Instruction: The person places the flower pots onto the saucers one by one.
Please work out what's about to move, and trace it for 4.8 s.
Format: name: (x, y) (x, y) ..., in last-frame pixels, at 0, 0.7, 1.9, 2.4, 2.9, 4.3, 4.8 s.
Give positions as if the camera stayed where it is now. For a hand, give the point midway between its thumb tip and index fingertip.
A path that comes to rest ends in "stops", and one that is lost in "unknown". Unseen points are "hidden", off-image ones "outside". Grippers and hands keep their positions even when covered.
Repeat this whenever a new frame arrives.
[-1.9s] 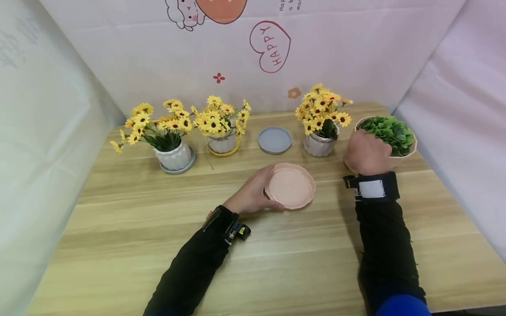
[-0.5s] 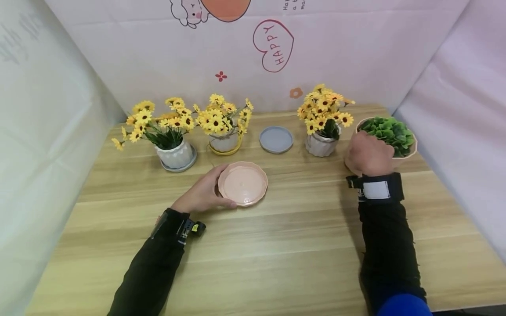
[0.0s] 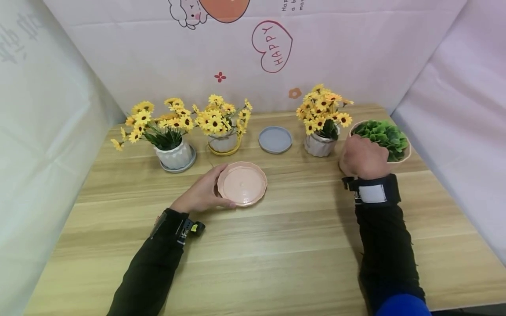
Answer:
pink saucer: (242, 183) hidden (242, 184) (242, 184) (242, 184) (240, 202) (244, 202)
pink pot with green plant: (379, 147) (360, 154) (301, 154) (288, 150) (283, 145) (240, 169) (242, 169)
right hand: (356, 154) (337, 161) (292, 170) (287, 167) (283, 165) (249, 185) (269, 161)

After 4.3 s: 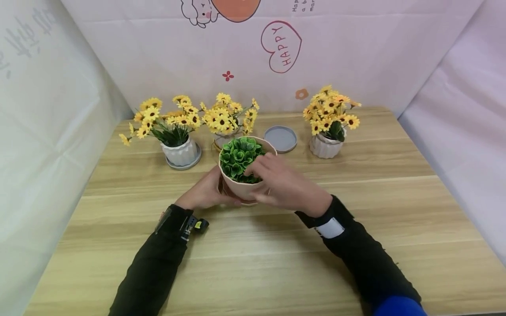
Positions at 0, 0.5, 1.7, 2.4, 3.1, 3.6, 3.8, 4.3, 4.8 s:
pink saucer: (246, 201) (250, 201) (235, 203) (211, 206) (196, 207) (188, 203) (185, 202) stops
pink pot with green plant: (247, 168) (248, 168) (232, 169) (205, 171) (186, 173) (176, 168) stops
left hand: (244, 178) (242, 168) (227, 169) (199, 172) (179, 175) (170, 170) (168, 169) (157, 167) (172, 179)
right hand: (255, 184) (276, 160) (249, 165) (222, 166) (206, 166) (195, 162) (193, 161) (200, 161) (250, 165)

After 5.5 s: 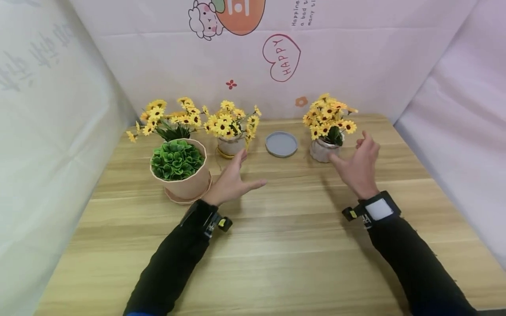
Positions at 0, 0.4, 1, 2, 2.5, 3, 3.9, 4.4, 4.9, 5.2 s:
small blue-gray saucer: (281, 144) (281, 144) (283, 144) (283, 145) (280, 150) (276, 155) (267, 170) (264, 180) (259, 190) (258, 189)
left hand: (259, 163) (268, 147) (279, 142) (284, 143) (281, 148) (277, 154) (266, 167) (262, 179) (258, 189) (258, 188)
right hand: (349, 142) (331, 136) stops

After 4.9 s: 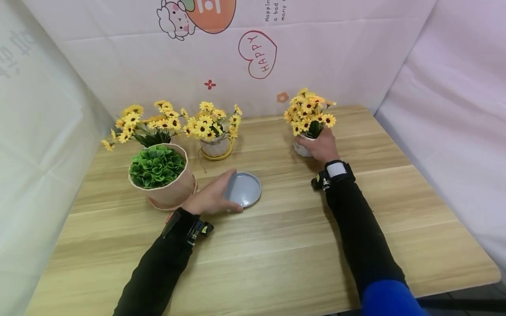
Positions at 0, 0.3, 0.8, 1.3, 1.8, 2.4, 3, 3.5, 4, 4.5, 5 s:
small blue-gray saucer: (244, 190) (242, 189) (242, 189) (242, 189) (242, 189) (242, 189) (241, 192) (243, 198) (244, 200) (244, 199) (240, 202)
white ribbed pot with yellow daisies: (308, 127) (308, 127) (308, 129) (300, 132) (282, 138) (263, 146) (246, 154) (234, 168) (231, 172) stops
right hand: (310, 131) (311, 130) (310, 132) (305, 136) (285, 142) (269, 152) (245, 158) (236, 172) (233, 175) (237, 180) (240, 182)

